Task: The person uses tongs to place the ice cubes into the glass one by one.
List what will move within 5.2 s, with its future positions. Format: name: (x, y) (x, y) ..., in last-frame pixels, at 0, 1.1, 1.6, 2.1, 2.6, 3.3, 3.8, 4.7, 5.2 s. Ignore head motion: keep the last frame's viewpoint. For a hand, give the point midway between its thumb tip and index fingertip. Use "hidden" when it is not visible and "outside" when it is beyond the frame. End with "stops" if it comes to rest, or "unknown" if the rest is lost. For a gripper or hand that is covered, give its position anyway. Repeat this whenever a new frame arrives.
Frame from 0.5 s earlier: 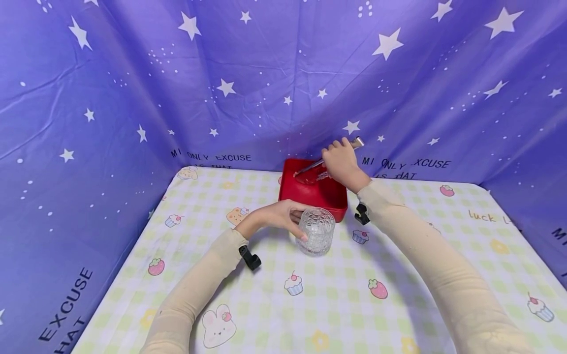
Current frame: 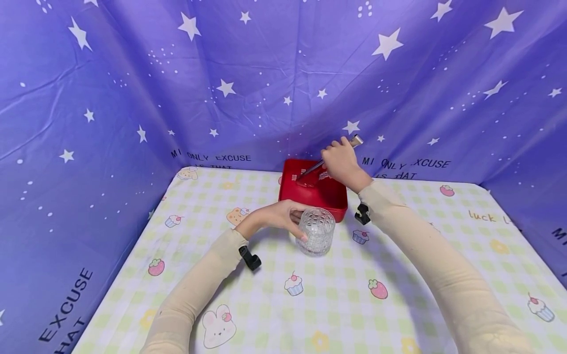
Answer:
metal tongs: (327, 159) (324, 163) (324, 163) (326, 158) (336, 145) (356, 137) (360, 150) (357, 174) (348, 184)
left hand: (321, 226) (321, 226) (321, 227) (321, 227) (321, 226) (321, 226) (321, 226) (319, 226) (309, 231)
right hand: (335, 162) (330, 165) (332, 165) (339, 159) (344, 142) (372, 136) (374, 147) (367, 173) (357, 185)

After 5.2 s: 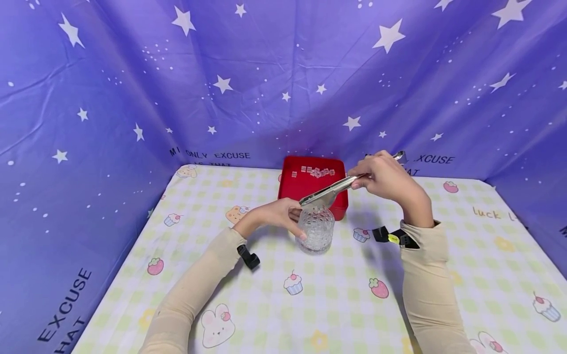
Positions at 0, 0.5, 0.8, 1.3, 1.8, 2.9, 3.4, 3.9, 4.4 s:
metal tongs: (348, 182) (346, 183) (345, 184) (345, 171) (353, 143) (332, 148) (326, 152) (323, 156) (320, 158)
left hand: (308, 230) (306, 227) (307, 229) (320, 225) stops
right hand: (357, 183) (355, 186) (353, 185) (355, 172) (365, 143) (338, 146) (332, 153) stops

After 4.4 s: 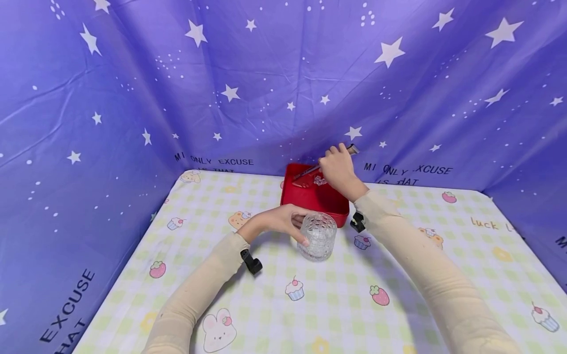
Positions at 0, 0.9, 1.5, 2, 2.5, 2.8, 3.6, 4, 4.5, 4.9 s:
metal tongs: (322, 165) (320, 165) (326, 163) (343, 158) (360, 152) (366, 155) (370, 163) (370, 170) (366, 179) (360, 185)
right hand: (333, 164) (331, 164) (337, 164) (351, 155) (371, 150) (379, 153) (384, 161) (386, 168) (378, 178) (370, 184)

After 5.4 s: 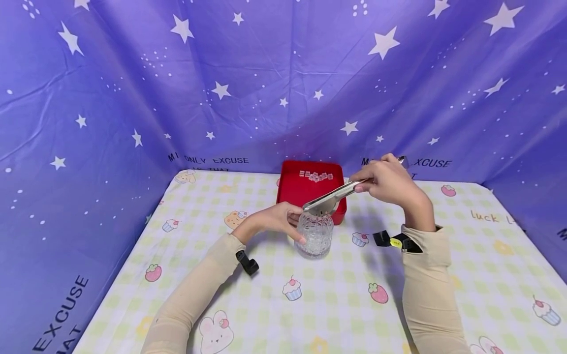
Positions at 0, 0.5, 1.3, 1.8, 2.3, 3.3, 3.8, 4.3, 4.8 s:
metal tongs: (350, 186) (347, 187) (349, 187) (348, 177) (345, 156) (342, 164) stops
right hand: (360, 186) (357, 188) (359, 188) (357, 175) (354, 155) (353, 165) stops

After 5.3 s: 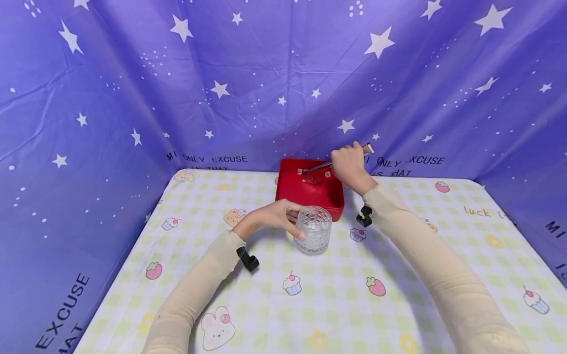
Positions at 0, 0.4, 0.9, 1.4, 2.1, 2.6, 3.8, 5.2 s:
metal tongs: (336, 160) (338, 158) (344, 154) (356, 147) (362, 154) (359, 166) (345, 184) (343, 164)
right hand: (347, 162) (348, 161) (352, 153) (367, 147) (374, 155) (371, 166) (355, 184) (352, 167)

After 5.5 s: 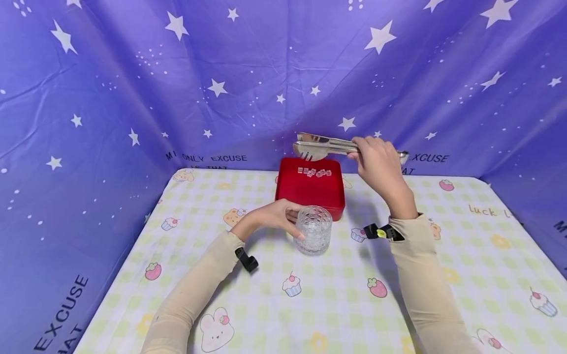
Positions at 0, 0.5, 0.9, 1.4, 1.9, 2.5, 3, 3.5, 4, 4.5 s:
metal tongs: (347, 148) (344, 145) (337, 150) (333, 155) (329, 156) (331, 159) (332, 160) (333, 161) (339, 156) (347, 147)
right hand: (359, 147) (353, 139) (348, 151) (344, 153) (340, 158) (342, 158) (343, 160) (345, 162) (346, 156) (355, 143)

